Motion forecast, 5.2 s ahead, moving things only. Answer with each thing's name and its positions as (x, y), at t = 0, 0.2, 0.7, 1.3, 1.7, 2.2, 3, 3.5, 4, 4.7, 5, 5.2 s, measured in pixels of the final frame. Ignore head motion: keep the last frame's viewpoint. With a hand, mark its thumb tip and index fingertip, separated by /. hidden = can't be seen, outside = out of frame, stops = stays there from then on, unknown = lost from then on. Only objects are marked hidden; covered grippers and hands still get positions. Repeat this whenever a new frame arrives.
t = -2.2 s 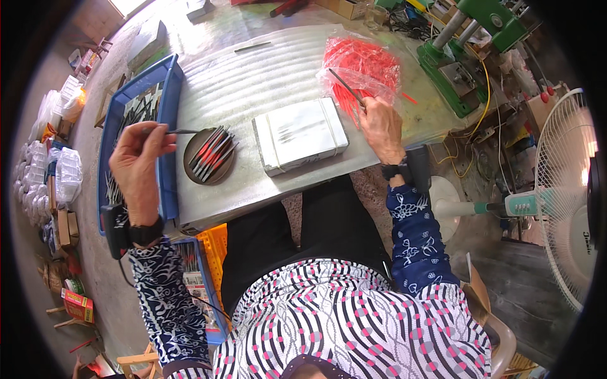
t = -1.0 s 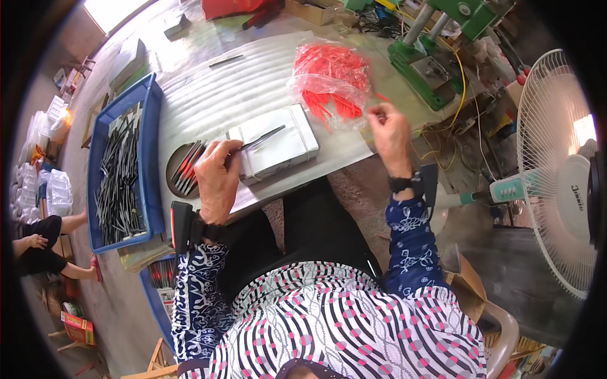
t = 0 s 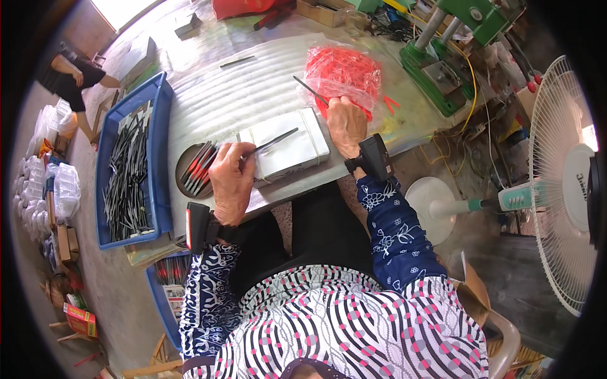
metal file with dark handle: (318, 95) (321, 94) (326, 111) (261, 140) (258, 141) (261, 139) (260, 139) (257, 139) (257, 140) (345, 78) (302, 97) (355, 70)
red plastic grip strip: hidden hidden (324, 125) (273, 147) (272, 147) (272, 148) (273, 147) (273, 147) (273, 148) (283, 143) stops
left hand: (250, 156)/(251, 147) (252, 156)/(252, 149) (257, 153)/(255, 148) (261, 153)/(259, 148) stops
right hand: (331, 108)/(333, 111) (331, 107)/(335, 107) (330, 128)/(330, 123) (286, 140)/(283, 141) (283, 142)/(280, 141) (285, 144)/(284, 143) (286, 142)/(285, 144) (284, 140)/(282, 141) (285, 143)/(284, 144) (291, 110)/(308, 103) (277, 119)/(291, 115) (304, 91)/(315, 92)

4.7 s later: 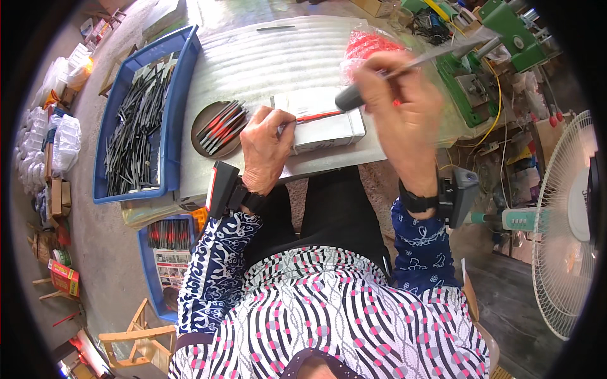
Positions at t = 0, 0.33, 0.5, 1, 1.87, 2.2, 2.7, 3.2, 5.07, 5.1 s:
metal file with dark handle: (410, 65) (350, 73) (418, 61) (381, 79) (405, 61) (340, 78) (367, 91) (369, 93) (396, 85) (397, 86)
dark metal tweezers: (311, 117) (308, 118) (312, 117) (311, 118) (311, 118) (300, 121) (224, 131) hidden hidden hidden
red plastic grip strip: (316, 117) (312, 117) (315, 116) (315, 118) (316, 117) (301, 120) (227, 128) hidden hidden hidden
bunch of red-gripped tweezers: (221, 127) (221, 127) (221, 127) (221, 127) (221, 127) (221, 127) (221, 127) (225, 122) (160, 235) (160, 234)
left hand: (290, 122)/(290, 119) (292, 124)/(291, 121) (291, 123)/(290, 119) (290, 123)/(290, 120) (292, 126)/(290, 121) (290, 125)/(289, 122) (209, 138)/(208, 135) (225, 137)/(214, 116) (171, 243)/(168, 246) (172, 242)/(169, 245)
right hand: (350, 81)/(364, 79) (320, 89)/(333, 89) (367, 66)/(371, 71) (344, 89)/(353, 87) (311, 75)/(328, 72) (305, 95)/(315, 95) (328, 99)/(334, 103) (333, 99)/(337, 102) (373, 82)/(372, 88) (375, 82)/(373, 88)

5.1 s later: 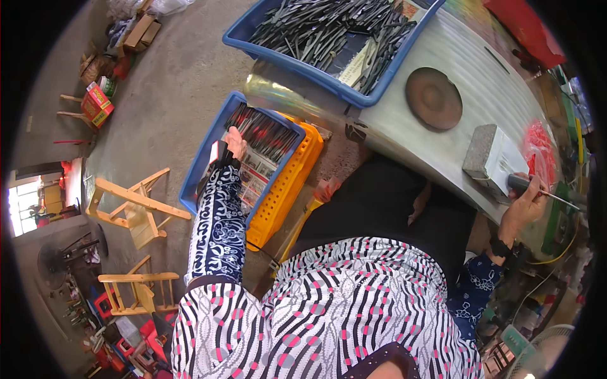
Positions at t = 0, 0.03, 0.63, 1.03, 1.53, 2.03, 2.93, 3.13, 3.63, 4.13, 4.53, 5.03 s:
metal file with dark handle: (544, 192) (544, 193) (551, 202) (550, 200) (545, 197) (538, 197) (536, 199) (536, 199) (536, 201) (535, 200) stops
thin dark metal strip: hidden hidden hidden hidden hidden hidden hidden (324, 80) (330, 68) (337, 56) hidden hidden
left hand: (243, 138)/(238, 139) (243, 137)/(239, 138) (246, 131)/(240, 125) (240, 137)/(239, 124) (228, 95)/(223, 83) (306, 55)/(302, 51) (319, 54)/(316, 52) (311, 66)/(308, 62) (318, 55)/(315, 50) (334, 55)/(327, 56) (316, 150)/(315, 147) (309, 153)/(304, 148)
right hand: (536, 176)/(530, 176) (536, 176)/(531, 177) (545, 186)/(537, 188) (540, 182)/(534, 183) (534, 179)/(529, 180) (527, 180)/(524, 178) (524, 179)/(521, 179) (525, 178)/(522, 178) (525, 180)/(522, 180) (525, 180)/(521, 179) (529, 176)/(526, 174) (528, 176)/(525, 174)

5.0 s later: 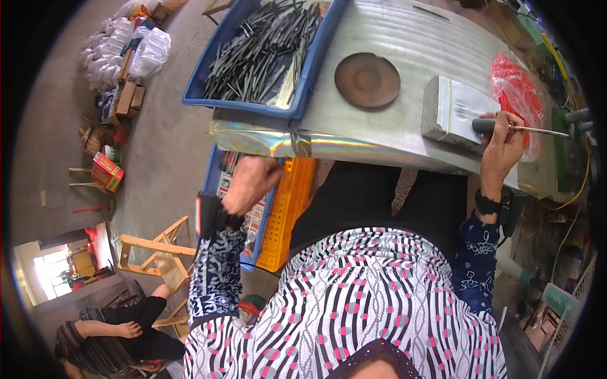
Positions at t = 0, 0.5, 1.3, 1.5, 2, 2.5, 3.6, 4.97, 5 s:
metal file with dark handle: (522, 129) (521, 131) (520, 140) (521, 142) (520, 151) (519, 152) (516, 136) (491, 105) (490, 104)
dark metal tweezers: hidden hidden hidden hidden hidden hidden (275, 52) (475, 120) (474, 120)
left hand: (280, 171)/(277, 168) (267, 72)/(265, 70) (265, 34)/(249, 30) (298, 27)/(283, 18) (318, 23)/(305, 14) (299, 44)/(299, 33) (280, 49)/(281, 47) (457, 120)/(467, 116) (456, 121)/(466, 117)
right hand: (500, 111)/(498, 112) (500, 115)/(498, 117) (496, 123)/(497, 123) (496, 125)/(496, 125) (495, 132)/(495, 131) (493, 132)/(494, 129) (488, 120)/(489, 121) (492, 123)/(496, 128) (490, 124)/(495, 128)

